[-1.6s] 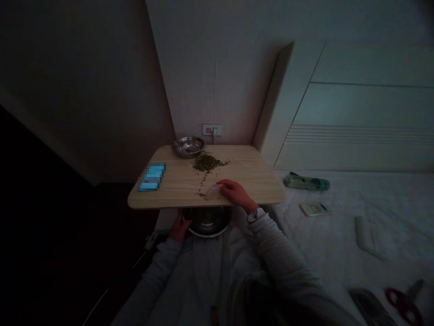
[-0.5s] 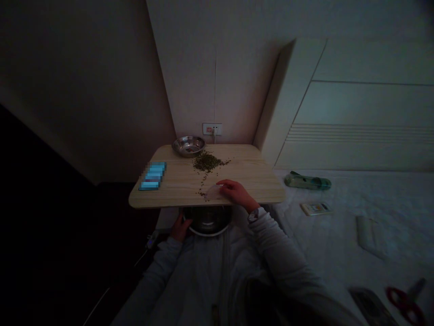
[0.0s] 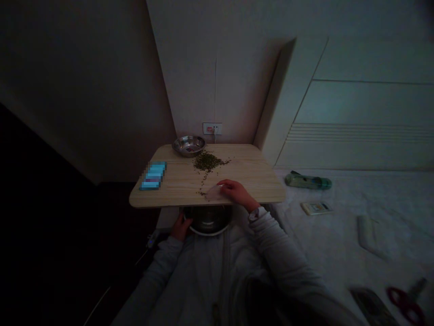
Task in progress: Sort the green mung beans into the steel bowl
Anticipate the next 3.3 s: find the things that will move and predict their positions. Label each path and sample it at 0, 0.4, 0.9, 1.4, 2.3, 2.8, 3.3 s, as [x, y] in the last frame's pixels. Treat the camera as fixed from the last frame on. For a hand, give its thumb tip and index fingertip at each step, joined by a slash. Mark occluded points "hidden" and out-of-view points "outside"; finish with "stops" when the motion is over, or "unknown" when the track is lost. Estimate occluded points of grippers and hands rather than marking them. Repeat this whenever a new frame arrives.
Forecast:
clear plastic semicircular protractor: [215, 192] [218, 192] [216, 190] [215, 190] [217, 186] [217, 188] [232, 173]
right hand: [221, 190]/[217, 186] [224, 188]/[220, 186] [224, 188]/[221, 185] [222, 189]/[219, 186] [225, 185]/[224, 182] [223, 188]/[222, 184] [237, 173]/[236, 170]

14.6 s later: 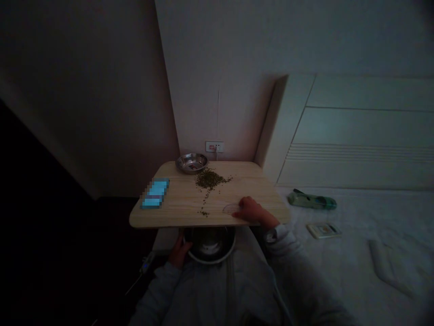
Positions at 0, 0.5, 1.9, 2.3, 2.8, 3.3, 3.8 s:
clear plastic semicircular protractor: [231, 209] [232, 207] [214, 207] [214, 212] [217, 210] stops
right hand: [233, 215]/[239, 207] [235, 212]/[236, 203] [225, 205]/[220, 202] [221, 212]/[218, 208] [225, 210]/[222, 206] stops

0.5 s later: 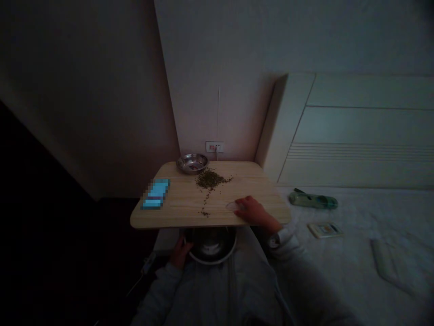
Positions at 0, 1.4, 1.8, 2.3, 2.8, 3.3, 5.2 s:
clear plastic semicircular protractor: [233, 207] [215, 207] [216, 212] [219, 211] [221, 208] [219, 210] [219, 206]
right hand: [236, 213]/[237, 203] [226, 206]/[221, 202] [223, 212]/[219, 208] [227, 211]/[223, 206] [230, 208]/[227, 204] stops

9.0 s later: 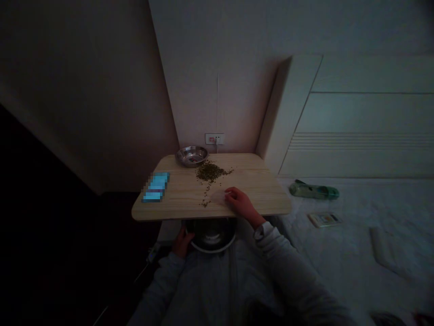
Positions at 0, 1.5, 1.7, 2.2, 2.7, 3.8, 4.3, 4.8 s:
clear plastic semicircular protractor: [218, 197] [215, 204] [215, 207] [219, 201] [212, 199] [214, 204] stops
large steel bowl: [211, 234] [216, 240] [217, 240] [217, 241] [211, 240] stops
left hand: [193, 232]/[193, 221] [195, 236]/[197, 225] [196, 237]/[198, 226] [196, 240]/[201, 226] [191, 243]/[194, 230] [189, 239]/[190, 227] unknown
right hand: [227, 196]/[225, 194] [224, 201]/[221, 200] [223, 205]/[221, 203] [226, 199]/[224, 198] [219, 197]/[217, 195] [222, 202]/[219, 200] [228, 201]/[226, 199] [225, 201]/[222, 200]

